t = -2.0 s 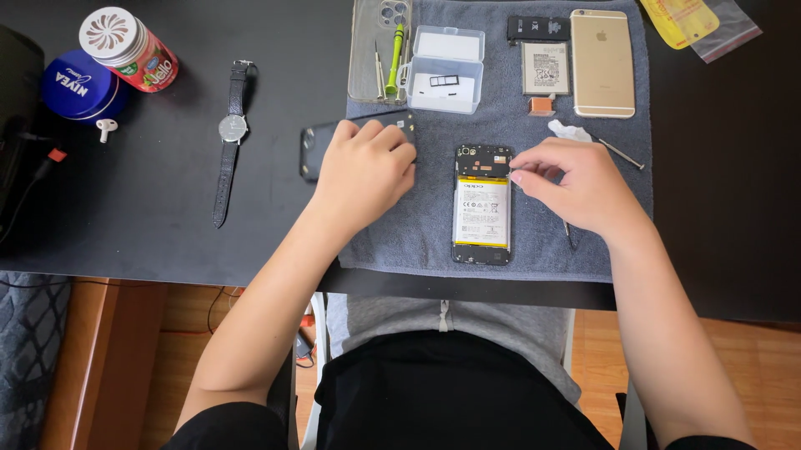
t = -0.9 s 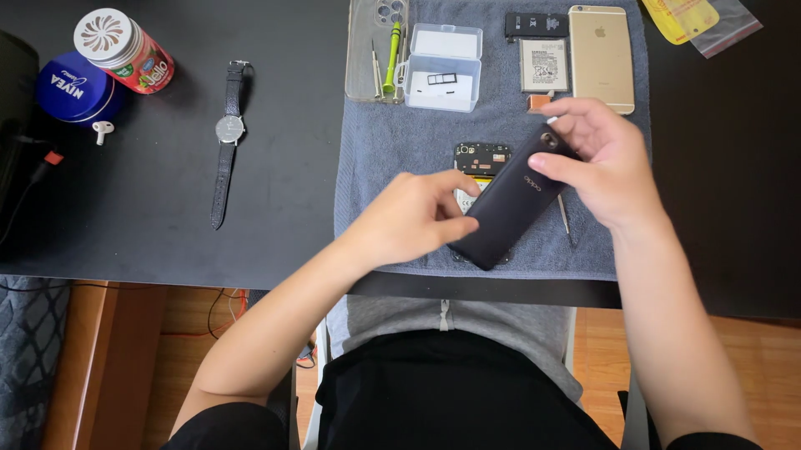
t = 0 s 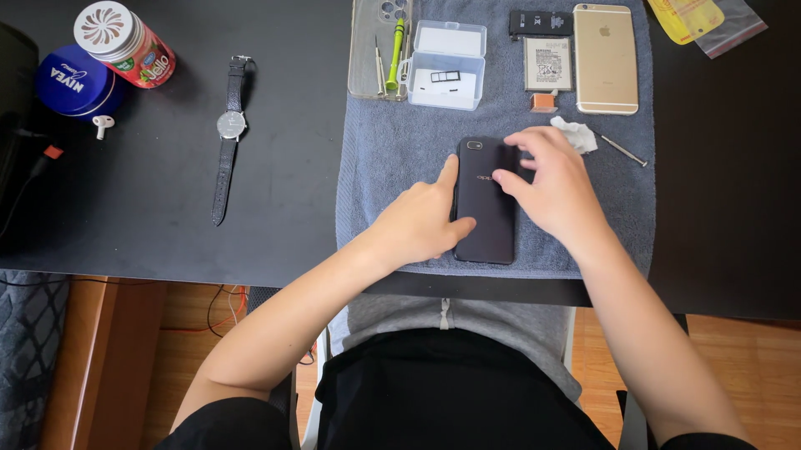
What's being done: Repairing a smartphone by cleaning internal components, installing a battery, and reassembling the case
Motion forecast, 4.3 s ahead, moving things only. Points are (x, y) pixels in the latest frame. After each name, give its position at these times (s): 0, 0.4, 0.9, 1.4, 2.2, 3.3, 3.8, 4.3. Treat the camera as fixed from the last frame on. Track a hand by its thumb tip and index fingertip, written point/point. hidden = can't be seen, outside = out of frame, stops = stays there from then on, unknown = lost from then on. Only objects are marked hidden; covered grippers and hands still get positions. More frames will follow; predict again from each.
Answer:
black OPPO phone back cover: (486, 200) (487, 199) (489, 203) (486, 222) (513, 198) (486, 174) (497, 178) (511, 224)
black smartphone body: (483, 202) (483, 202) (486, 207) (479, 224) (502, 204) (478, 187) (494, 187) (494, 225)
left hand: (470, 224)/(451, 165) (463, 194)/(442, 149) (460, 181)/(446, 154) (466, 180)/(456, 163) (494, 216)/(496, 195) (443, 201)/(453, 183) (475, 199)/(469, 186) (494, 241)/(498, 203)
right hand: (500, 175)/(509, 141) (497, 181)/(505, 150) (500, 187)/(507, 149) (491, 197)/(490, 154) (527, 209)/(532, 187) (525, 172)/(537, 158) (527, 181)/(541, 154) (508, 229)/(524, 207)

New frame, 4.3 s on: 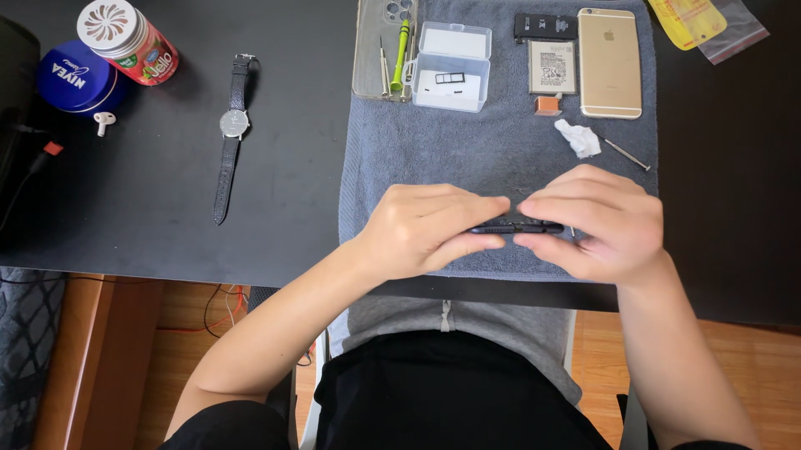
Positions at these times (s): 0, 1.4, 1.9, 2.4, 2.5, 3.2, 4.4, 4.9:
black OPPO phone back cover: (514, 228) (516, 224) (509, 202) (515, 189) (523, 185) (487, 212) (483, 200) (480, 203)
black smartphone body: (514, 229) (516, 225) (509, 206) (515, 197) (522, 192) (487, 213) (483, 200) (480, 203)
left hand: (498, 244)/(502, 206) (493, 239)/(492, 219) (470, 220)/(469, 205) (477, 221)/(475, 197) (474, 206)/(469, 193) (478, 217)/(466, 212) (447, 213)/(438, 203) (460, 211)/(453, 199)
right hand: (511, 232)/(528, 210) (519, 236)/(539, 220) (509, 218)/(503, 207) (504, 218)/(501, 211) (513, 216)/(509, 200) (493, 211)/(489, 207) (511, 208)/(513, 202) (498, 210)/(501, 201)

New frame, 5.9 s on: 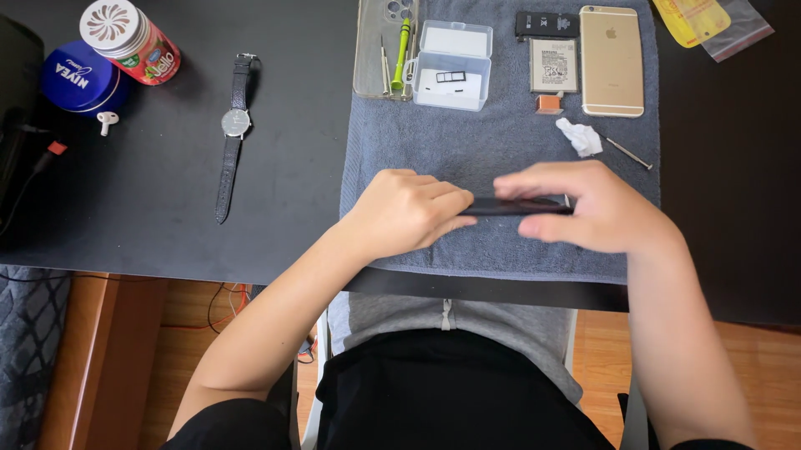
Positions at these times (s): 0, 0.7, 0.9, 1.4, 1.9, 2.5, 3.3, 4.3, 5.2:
black OPPO phone back cover: (507, 207) (501, 231) (499, 237) (492, 191) stops
black smartphone body: (507, 207) (505, 219) (499, 218) (492, 187) stops
small black SIM tray: (451, 76) (451, 76) (451, 76) (451, 76) (451, 76) hidden hidden (471, 168) (457, 154)
left hand: (475, 218)/(458, 206) (450, 249)/(494, 188) (462, 220)/(481, 199) (470, 193)/(468, 181) (432, 73)/(436, 78) (440, 71)/(448, 65) (477, 76)/(501, 59) (458, 168)/(466, 163) (455, 149)/(451, 149)
right hand: (521, 231)/(496, 190) (516, 184)/(503, 178) (504, 198)/(491, 193) (511, 196)/(508, 191) (509, 197)/(507, 187) (510, 199)/(507, 191) (508, 199)/(507, 188) (513, 197)/(507, 188) (514, 196)/(509, 188)

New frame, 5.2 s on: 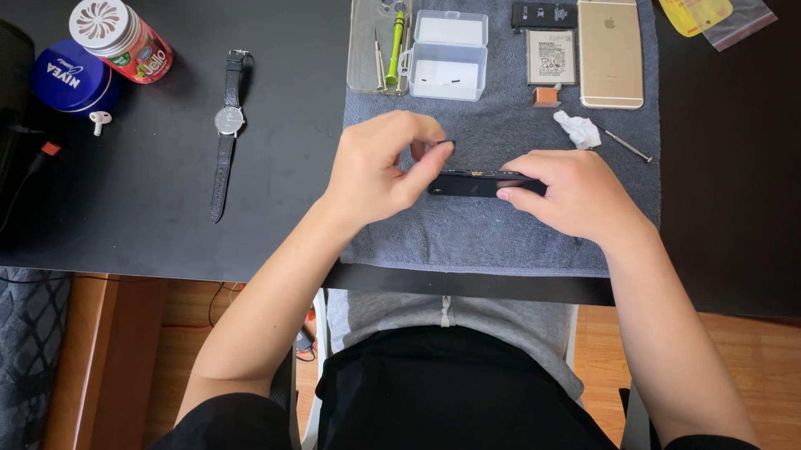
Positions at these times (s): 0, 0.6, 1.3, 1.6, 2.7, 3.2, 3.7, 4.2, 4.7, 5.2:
black OPPO phone back cover: (486, 186) (485, 187) (484, 185) (484, 186) (484, 186) (483, 186) (484, 184) (471, 173) stops
black smartphone body: (486, 183) (485, 183) (484, 182) (484, 182) (484, 182) (483, 182) (484, 180) (471, 173) stops
small black SIM tray: (448, 148) (460, 167) (454, 166) (458, 165) hidden hidden hidden hidden hidden hidden
left hand: (447, 143)/(444, 143) (462, 166)/(443, 177) (452, 160)/(452, 165) (458, 158)/(457, 163) (449, 181)/(446, 178) (442, 184)/(446, 179) (442, 173)/(447, 171) (425, 148)/(432, 137) (441, 209)/(440, 149) (449, 194)/(434, 133)
right hand: (510, 191)/(505, 182) (511, 191)/(505, 182) (510, 191)/(503, 182) (510, 191)/(502, 181) (511, 191)/(504, 179) (511, 192)/(503, 178) (510, 189)/(505, 171) (497, 214)/(490, 141) (502, 215)/(495, 157) (536, 181)/(529, 136)

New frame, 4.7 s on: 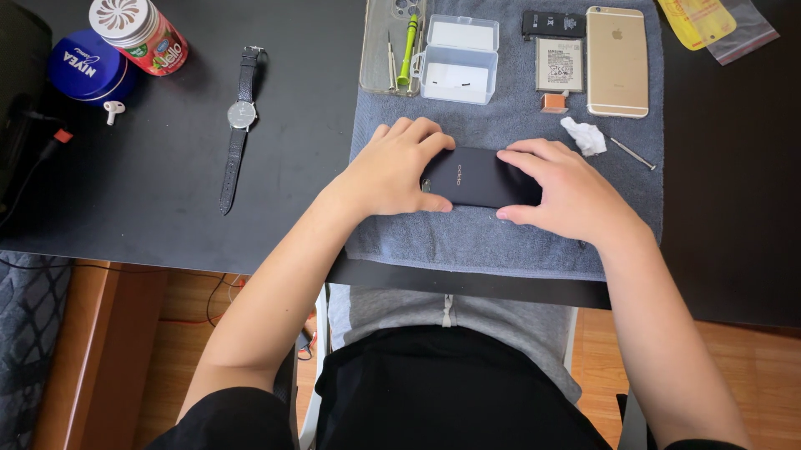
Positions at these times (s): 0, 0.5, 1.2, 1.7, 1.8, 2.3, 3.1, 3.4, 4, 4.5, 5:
black OPPO phone back cover: (482, 177) (481, 173) (478, 174) (481, 156) (455, 179) (479, 172) stops
black smartphone body: (482, 177) (481, 173) (478, 174) (481, 156) (455, 179) (479, 172) stops
crumpled white wipe: (583, 135) (583, 135) (567, 141) (426, 187) (433, 164) (523, 165) (581, 150) (570, 147) stops
left hand: (447, 209)/(448, 150) (456, 194)/(443, 133) (444, 179)/(425, 138) (424, 206)/(431, 142) (425, 208)/(431, 142) (425, 205)/(434, 139) (428, 208)/(434, 134) (428, 208)/(433, 139) (413, 137)/(409, 145) (401, 156)/(400, 154) (395, 165)/(397, 163)
right hand: (507, 216)/(502, 159) (543, 184)/(537, 140) (572, 157)/(564, 146) (435, 193)/(430, 198) (444, 174)/(442, 174) (542, 175)/(528, 174) (610, 143)/(603, 149) (581, 166)/(586, 170) stops

